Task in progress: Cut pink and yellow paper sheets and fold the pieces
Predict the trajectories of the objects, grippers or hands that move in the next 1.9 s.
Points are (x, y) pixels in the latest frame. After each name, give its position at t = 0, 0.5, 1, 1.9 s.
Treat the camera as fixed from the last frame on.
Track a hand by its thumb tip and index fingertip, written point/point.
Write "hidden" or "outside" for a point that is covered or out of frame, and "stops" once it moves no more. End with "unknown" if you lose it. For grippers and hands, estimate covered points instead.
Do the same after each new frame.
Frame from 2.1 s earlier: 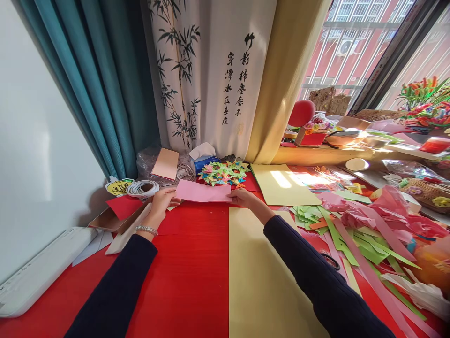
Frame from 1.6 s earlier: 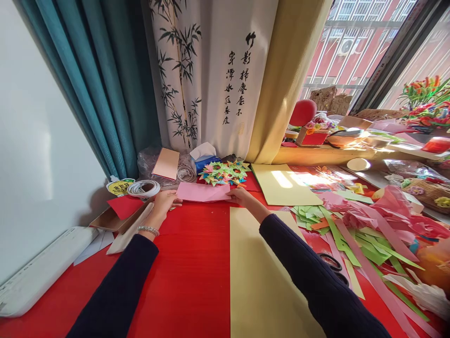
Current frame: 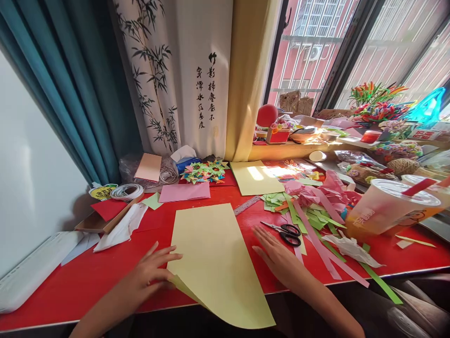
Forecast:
yellow paper sheet: (214, 258) (207, 260) (214, 245) (216, 234)
small patterned plastic ruler: (246, 206) (256, 206) (259, 209) (259, 209)
left hand: (168, 279)/(176, 287) (169, 285)/(172, 291) (213, 240)/(200, 244) (219, 206)/(216, 210)
right hand: (255, 244)/(253, 226) (242, 222)/(239, 215) (248, 282)/(237, 261) (242, 270)/(230, 259)

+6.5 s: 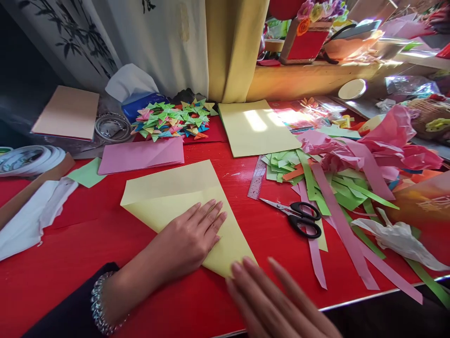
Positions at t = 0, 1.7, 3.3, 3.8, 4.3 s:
yellow paper sheet: (193, 214) (179, 265) (175, 282) (166, 274) (193, 244)
left hand: (217, 235)/(227, 215) (170, 266)/(181, 228) (158, 281)/(160, 241) outside (134, 264)/(148, 233)

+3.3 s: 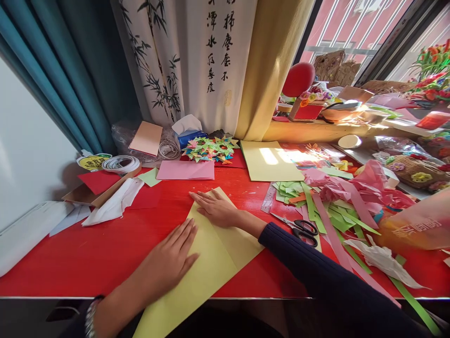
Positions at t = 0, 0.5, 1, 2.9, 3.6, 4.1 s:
yellow paper sheet: (207, 258) (204, 249) (220, 236) (222, 231) (213, 232) (219, 228)
small patterned plastic ruler: (269, 198) (269, 198) (269, 198) (274, 210) (254, 212) (245, 225)
left hand: (197, 254)/(200, 227) (170, 275)/(170, 286) (183, 239)/(192, 221) (222, 197)/(219, 191) (213, 209)/(217, 198) (216, 258)/(225, 230)
right hand: (198, 209)/(191, 193) (197, 211)/(194, 195) (214, 208)/(220, 185) (263, 196)/(267, 192) (253, 201)/(243, 187) (246, 252)/(238, 225)

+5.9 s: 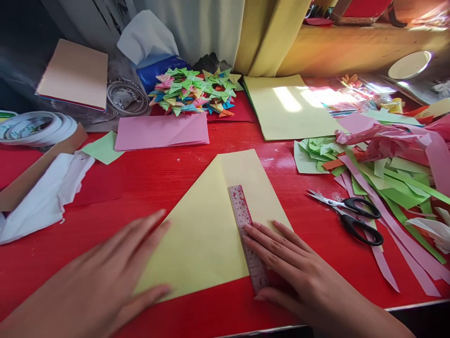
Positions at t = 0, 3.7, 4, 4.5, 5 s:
yellow paper sheet: (211, 230) (208, 242) (207, 240) (206, 228) (207, 243)
right hand: (258, 286)/(242, 239) (258, 290)/(244, 233) (259, 289)/(248, 231) (260, 289)/(252, 228) (260, 290)/(249, 230)

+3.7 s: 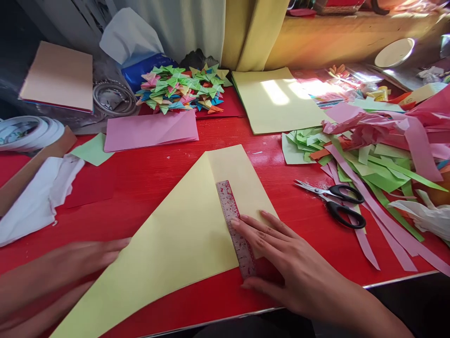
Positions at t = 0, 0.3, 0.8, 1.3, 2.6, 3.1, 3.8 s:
yellow paper sheet: (197, 235) (196, 233) (195, 221) (196, 236) (189, 211) (194, 198) (186, 239)
small patterned plastic ruler: (236, 229) (236, 230) (236, 229) (237, 229) (233, 221) (234, 225) (230, 215)
right hand: (245, 277)/(232, 224) (246, 275)/(235, 221) (247, 275)/(239, 219) (247, 276)/(236, 221) (241, 269)/(229, 213) (242, 267)/(235, 195) (239, 259)/(226, 205)

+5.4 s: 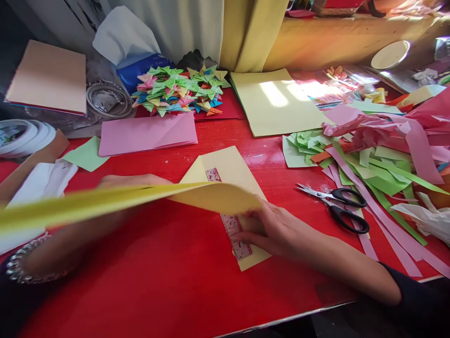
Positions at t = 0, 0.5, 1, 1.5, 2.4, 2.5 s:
yellow paper sheet: (197, 194) (180, 239) (189, 173) (191, 226) (186, 238) (185, 239)
small patterned plastic ruler: (229, 218) (220, 197) (229, 215) (217, 180) (229, 206) (227, 207)
right hand: (237, 234)/(243, 222) (239, 233)/(236, 222) (236, 234)/(246, 224) (246, 228)/(249, 227) (233, 182)/(215, 171) (224, 187)/(207, 170)

